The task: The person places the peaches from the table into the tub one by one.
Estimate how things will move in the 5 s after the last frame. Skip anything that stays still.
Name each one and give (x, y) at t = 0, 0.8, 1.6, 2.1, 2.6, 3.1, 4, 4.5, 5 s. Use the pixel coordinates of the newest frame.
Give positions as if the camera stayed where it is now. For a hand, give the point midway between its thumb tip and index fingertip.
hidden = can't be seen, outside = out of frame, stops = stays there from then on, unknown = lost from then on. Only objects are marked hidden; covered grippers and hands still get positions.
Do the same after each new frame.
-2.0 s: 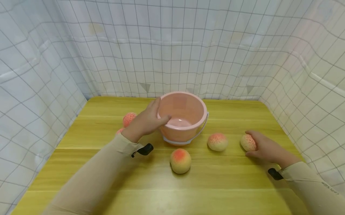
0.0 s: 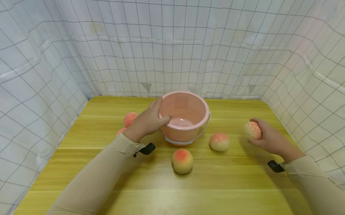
cream peach with red speckles: (253, 131) (240, 114) (224, 104) (214, 101) (203, 101) (196, 103) (189, 105) stops
right hand: (242, 130) (230, 114) (214, 103) (205, 100) (193, 100) (186, 103) (180, 106) stops

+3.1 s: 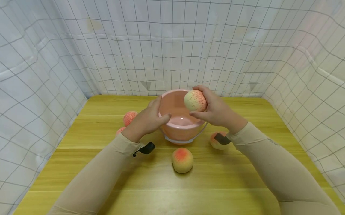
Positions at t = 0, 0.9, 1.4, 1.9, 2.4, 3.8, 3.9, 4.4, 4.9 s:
cream peach with red speckles: (195, 102) (189, 104) (189, 104) (189, 104) (188, 105) (187, 124) stops
right hand: (185, 101) (179, 105) (179, 104) (179, 105) (179, 105) (191, 104) (194, 105) (205, 110) (211, 121)

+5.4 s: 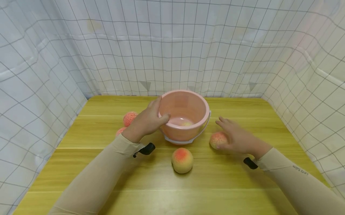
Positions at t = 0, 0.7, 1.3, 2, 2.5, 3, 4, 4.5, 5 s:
pale yellow peach with pink speckles: (219, 141) (220, 141) (219, 141) (219, 141) (219, 141) (219, 141) (220, 138) (221, 136) (225, 130)
right hand: (210, 133) (211, 141) (211, 143) (211, 144) (211, 144) (211, 144) (211, 140) (213, 136) (216, 131)

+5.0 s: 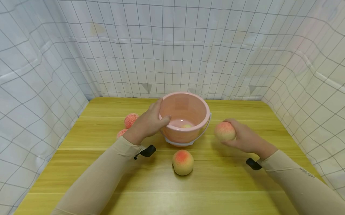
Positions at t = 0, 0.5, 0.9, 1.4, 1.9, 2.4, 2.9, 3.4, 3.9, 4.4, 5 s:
pale yellow peach with pink speckles: (225, 131) (227, 125) (227, 120) (226, 113) (224, 105) (220, 100) (214, 98) (209, 98) (205, 98) (201, 99) (199, 100)
right hand: (216, 133) (217, 126) (218, 121) (216, 114) (214, 106) (210, 101) (204, 100) (200, 100) (196, 101) (192, 102) (190, 102)

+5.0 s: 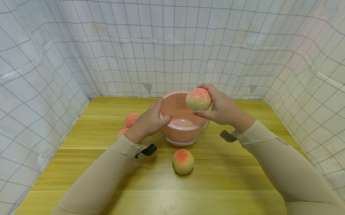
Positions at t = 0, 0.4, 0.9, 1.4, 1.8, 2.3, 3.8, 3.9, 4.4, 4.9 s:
pale yellow peach with pink speckles: (198, 100) (198, 100) (197, 101) (197, 102) (197, 103) (197, 105) (176, 121) stops
right hand: (190, 102) (189, 102) (188, 103) (189, 105) (188, 105) (188, 106) (189, 118) (188, 124) (179, 155) (179, 163)

